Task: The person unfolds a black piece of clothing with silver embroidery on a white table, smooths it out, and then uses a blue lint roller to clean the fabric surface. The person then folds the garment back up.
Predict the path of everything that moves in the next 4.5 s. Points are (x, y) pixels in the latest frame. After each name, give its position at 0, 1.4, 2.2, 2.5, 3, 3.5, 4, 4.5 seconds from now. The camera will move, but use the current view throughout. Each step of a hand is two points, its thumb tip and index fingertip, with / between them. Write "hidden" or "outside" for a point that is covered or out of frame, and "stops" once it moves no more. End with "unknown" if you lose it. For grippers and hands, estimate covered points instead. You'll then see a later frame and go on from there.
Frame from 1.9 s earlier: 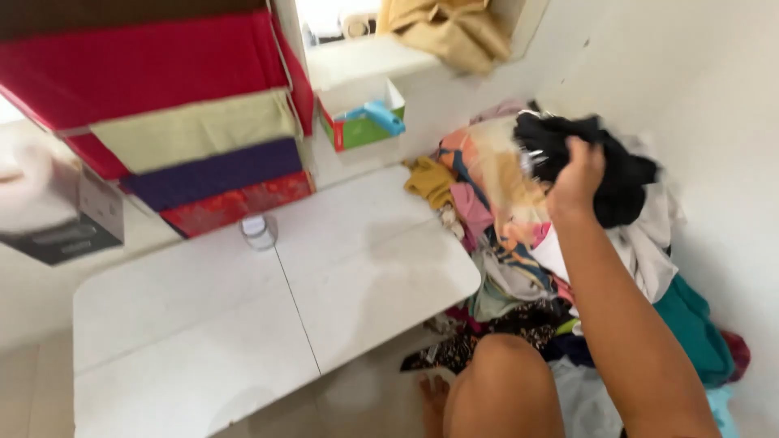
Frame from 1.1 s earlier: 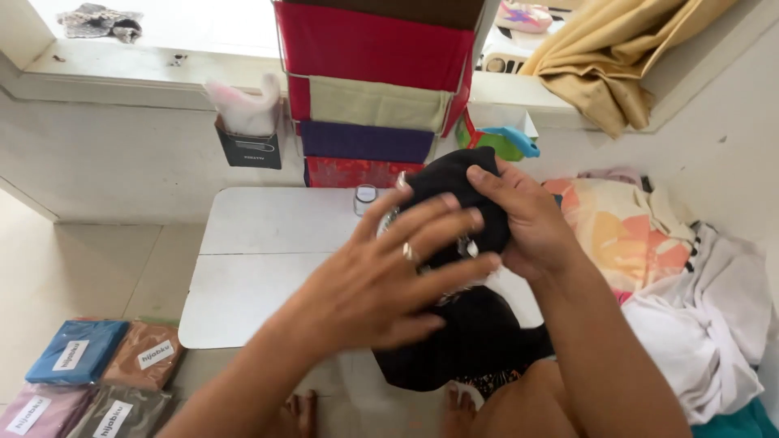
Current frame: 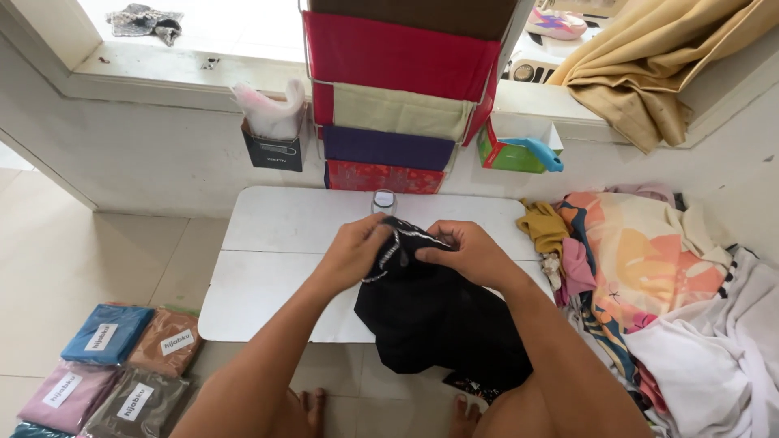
black cloth with silver embroidery: (432, 307) (434, 295) (434, 313) (427, 306) (429, 265) (436, 272) (420, 275) (400, 307)
left hand: (390, 229)/(399, 233) (376, 234)/(372, 229) (401, 276)/(393, 264) (386, 250)/(379, 240) (298, 202)/(314, 192) (328, 225)/(314, 229) (303, 233)/(261, 239) (382, 260)/(365, 256)
right hand: (419, 255)/(421, 251) (467, 245)/(464, 249) (422, 242)/(418, 235) (444, 238)/(438, 240) (584, 208)/(590, 203) (656, 170)/(657, 171) (649, 172)/(649, 173) (439, 252)/(443, 205)

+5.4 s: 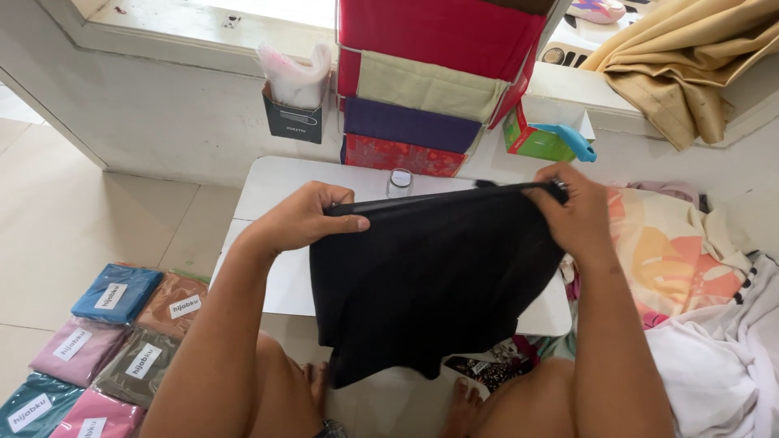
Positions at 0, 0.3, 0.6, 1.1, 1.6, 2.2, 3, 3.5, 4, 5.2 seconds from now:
black cloth with silver embroidery: (428, 274) (440, 264) (445, 265) (455, 264) (468, 279) (447, 297) (437, 301) (432, 306) (430, 309) (425, 297)
left hand: (363, 223)/(340, 228) (341, 222)/(306, 218) (328, 223)/(319, 215) (331, 212)/(313, 222) (340, 202)/(323, 222) (432, 238)/(436, 217) (433, 230)/(436, 245) (437, 255)/(434, 244) (440, 251)/(440, 250) (400, 237)/(391, 216)
right hand: (531, 189)/(537, 180) (604, 179)/(609, 175) (625, 180)/(632, 177) (632, 190)/(643, 188) (615, 199)/(618, 192) (464, 228)/(468, 226) (453, 239)/(451, 244) (448, 238)/(447, 241) (448, 247)/(448, 253) (464, 228)/(461, 227)

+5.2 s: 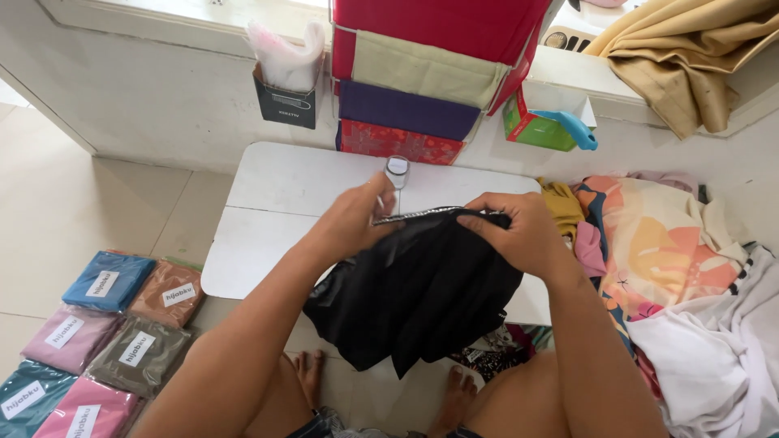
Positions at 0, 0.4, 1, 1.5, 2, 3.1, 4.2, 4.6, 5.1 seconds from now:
black cloth with silver embroidery: (420, 288) (439, 290) (444, 289) (428, 286) (418, 274) (417, 289) (408, 286) (412, 289) (418, 289)
left hand: (395, 226)/(387, 205) (428, 222)/(429, 235) (427, 239)/(428, 232) (389, 210)/(389, 209) (341, 190)/(342, 184) (410, 237)/(414, 229) (403, 202)/(404, 199) (401, 208)/(393, 206) (423, 234)/(422, 227)
right hand: (460, 218)/(458, 217) (486, 217)/(484, 217) (480, 213)/(478, 216) (465, 245)/(467, 245) (509, 282)/(524, 277) (423, 250)/(431, 175) (432, 212)/(429, 204) (426, 224)/(431, 219) (432, 219)/(434, 220)

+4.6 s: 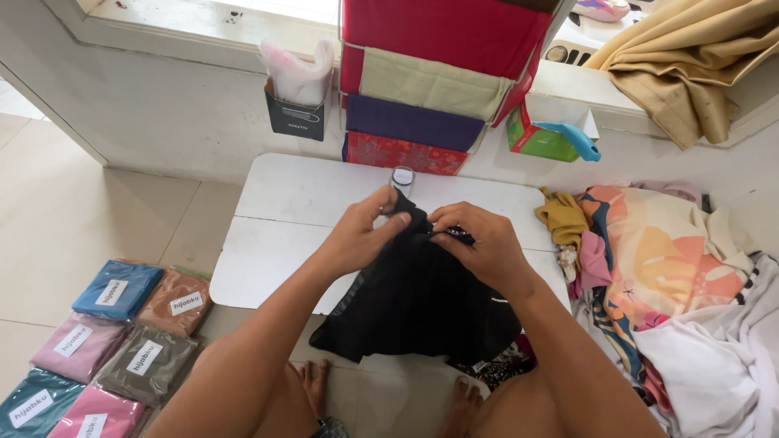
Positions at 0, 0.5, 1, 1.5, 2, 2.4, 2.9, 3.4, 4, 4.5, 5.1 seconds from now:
black cloth with silver embroidery: (416, 298) (423, 298) (427, 294) (419, 293) (436, 273) (411, 272) (411, 270) (414, 294) (417, 303) stops
left hand: (405, 218)/(398, 216) (427, 244)/(426, 237) (412, 226)/(417, 223) (375, 213)/(379, 212) (378, 222)/(372, 233) (315, 169)/(307, 183) (296, 158)/(272, 176) (373, 203)/(342, 196) (400, 215)/(392, 221) (405, 224)/(407, 221) (411, 251)/(414, 246)
right hand: (430, 234)/(435, 229) (436, 228)/(438, 230) (453, 245)/(450, 242) (463, 222)/(459, 222) (509, 191)/(509, 195) (480, 235)/(484, 240) (504, 216)/(500, 213) (479, 238)/(478, 208) (440, 247)/(442, 237) (420, 271)/(425, 260) (433, 252)/(433, 242)

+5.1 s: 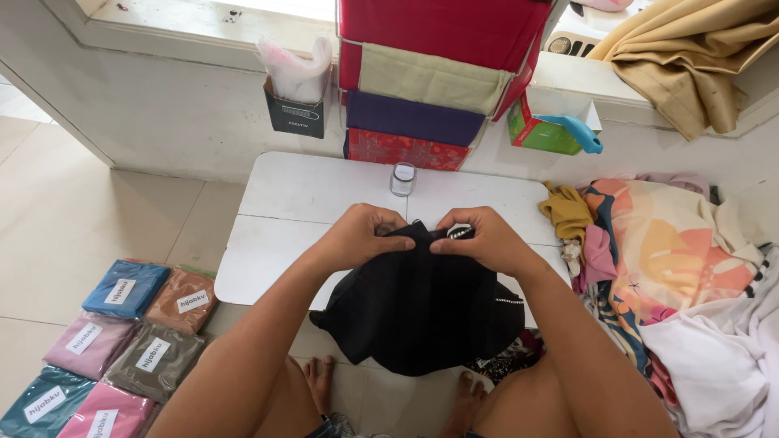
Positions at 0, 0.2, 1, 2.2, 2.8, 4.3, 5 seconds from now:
left hand: (410, 247)/(412, 242) (406, 252)/(408, 248) (412, 227)/(417, 238) (416, 255)/(420, 249) (416, 256)/(419, 257) (417, 244)/(416, 240) (415, 224)/(412, 223)
right hand: (431, 247)/(431, 238) (433, 234)/(432, 231) (426, 234)/(429, 225) (448, 253)/(444, 244) (430, 236)/(426, 241) (442, 216)/(439, 225) (427, 221)/(428, 226)

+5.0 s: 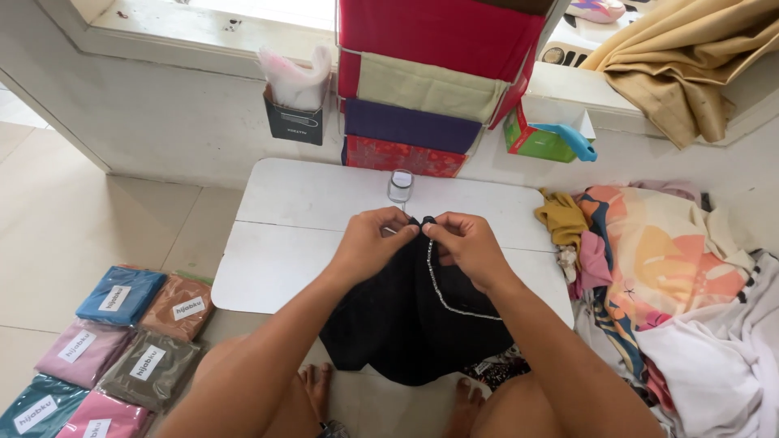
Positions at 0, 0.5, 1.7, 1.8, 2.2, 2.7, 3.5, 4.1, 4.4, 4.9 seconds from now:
black cloth with silver embroidery: (416, 314) (421, 318) (298, 282) (301, 268) (339, 242) (327, 264) (343, 263) (338, 276) (344, 271) (372, 256)
left hand: (413, 230)/(410, 229) (417, 242)/(403, 234) (108, 158)/(101, 165) (115, 158)/(109, 162) (124, 124)/(126, 115) (163, 160)/(162, 157) (182, 158)/(182, 156) (181, 169)/(188, 167) (177, 172)/(190, 168) (211, 166)/(216, 165)
right hand: (425, 227)/(426, 231) (447, 206)/(408, 236) (419, 322)/(434, 295) (441, 279)/(455, 252) (477, 217)/(529, 207) (469, 288)/(461, 291) (490, 299)/(500, 284) (498, 324)/(520, 313) (492, 267)/(500, 267) (540, 217)/(555, 219)

